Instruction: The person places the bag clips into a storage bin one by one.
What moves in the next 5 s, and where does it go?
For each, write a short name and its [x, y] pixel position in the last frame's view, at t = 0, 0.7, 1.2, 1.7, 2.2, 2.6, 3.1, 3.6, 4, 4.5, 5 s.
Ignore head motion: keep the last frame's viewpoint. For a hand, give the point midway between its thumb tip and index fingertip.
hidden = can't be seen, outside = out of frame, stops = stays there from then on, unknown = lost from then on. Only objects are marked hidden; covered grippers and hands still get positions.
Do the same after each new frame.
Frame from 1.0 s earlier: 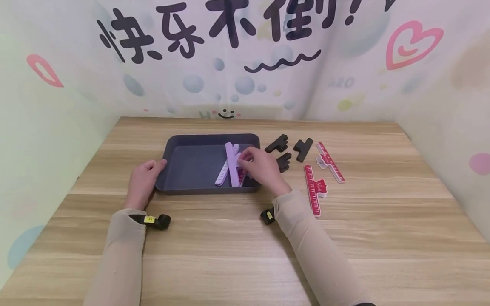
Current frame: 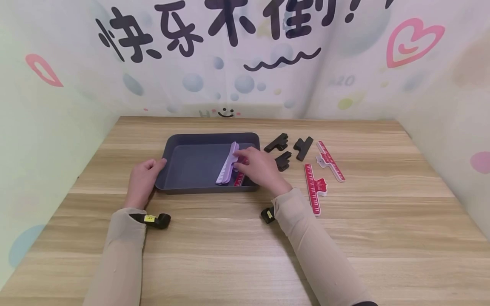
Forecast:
purple bag clip: [230, 162] [230, 160] [229, 161] [227, 161] [221, 164] stops
right hand: [233, 161] [232, 161] [232, 161] [231, 164] [228, 168] [226, 171] [226, 170] [231, 164] [236, 159] [259, 150] [278, 153]

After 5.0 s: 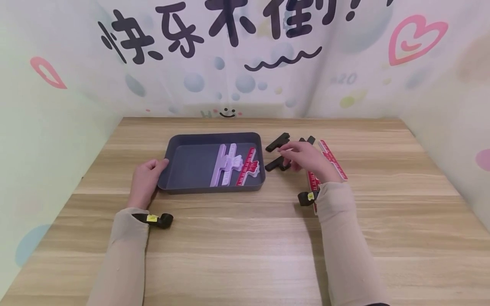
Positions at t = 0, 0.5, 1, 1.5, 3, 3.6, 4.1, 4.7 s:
black bag clip: [279, 162] [278, 162] [278, 160] [278, 159] [276, 156] [270, 150] [260, 150] [251, 153]
right hand: [279, 153] [280, 159] [281, 158] [284, 158] [283, 150] [278, 147] [269, 146] [260, 147]

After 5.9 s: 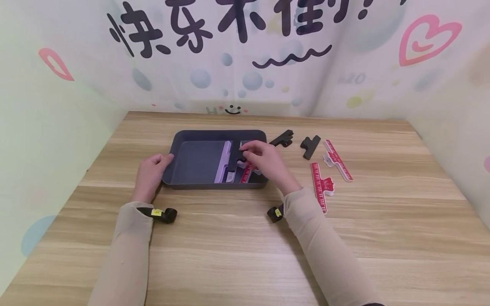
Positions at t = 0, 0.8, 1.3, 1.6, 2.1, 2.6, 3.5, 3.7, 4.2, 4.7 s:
black bag clip: [236, 156] [226, 159] [225, 163] [224, 164] [224, 165] [223, 164] [220, 167] [217, 167] [214, 169] [212, 168]
right hand: [242, 152] [232, 156] [230, 159] [229, 161] [228, 164] [226, 165] [222, 167] [222, 169] [220, 170] [219, 173]

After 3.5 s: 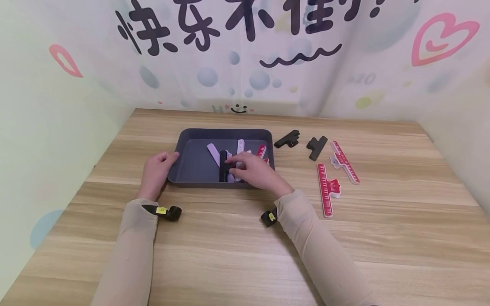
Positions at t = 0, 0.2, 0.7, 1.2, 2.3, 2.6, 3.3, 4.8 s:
black bag clip: [225, 167] [222, 167] [219, 168] [217, 167] [208, 169] stops
right hand: [228, 167] [227, 168] [225, 170] [224, 172] [224, 173] [227, 170] [239, 157] [316, 137]

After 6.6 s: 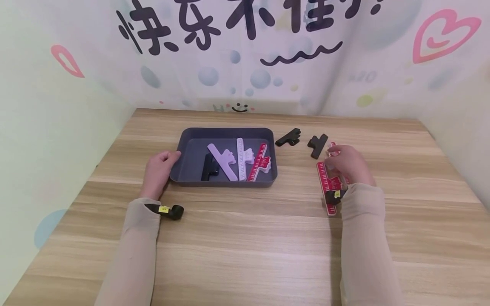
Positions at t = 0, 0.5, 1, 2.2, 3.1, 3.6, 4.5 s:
white bag clip with red face: [333, 152] [336, 157] [336, 148] [305, 137] [266, 140] [248, 146] [238, 148]
right hand: [326, 156] [334, 148] [340, 137] [311, 132] [273, 134] [257, 140] [244, 144]

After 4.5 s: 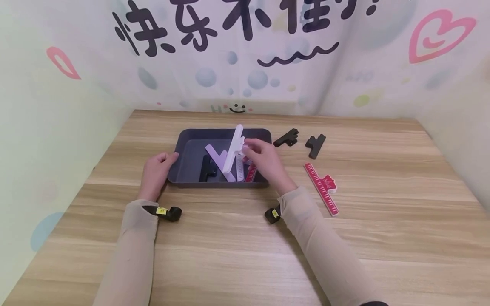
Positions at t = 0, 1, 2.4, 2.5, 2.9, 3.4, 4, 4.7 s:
white bag clip with red face: [234, 149] [219, 149] [208, 158] [209, 158] [208, 158] [206, 159] [199, 161] [196, 160]
right hand: [242, 145] [227, 145] [215, 157] [214, 158] [212, 162] [210, 164] stops

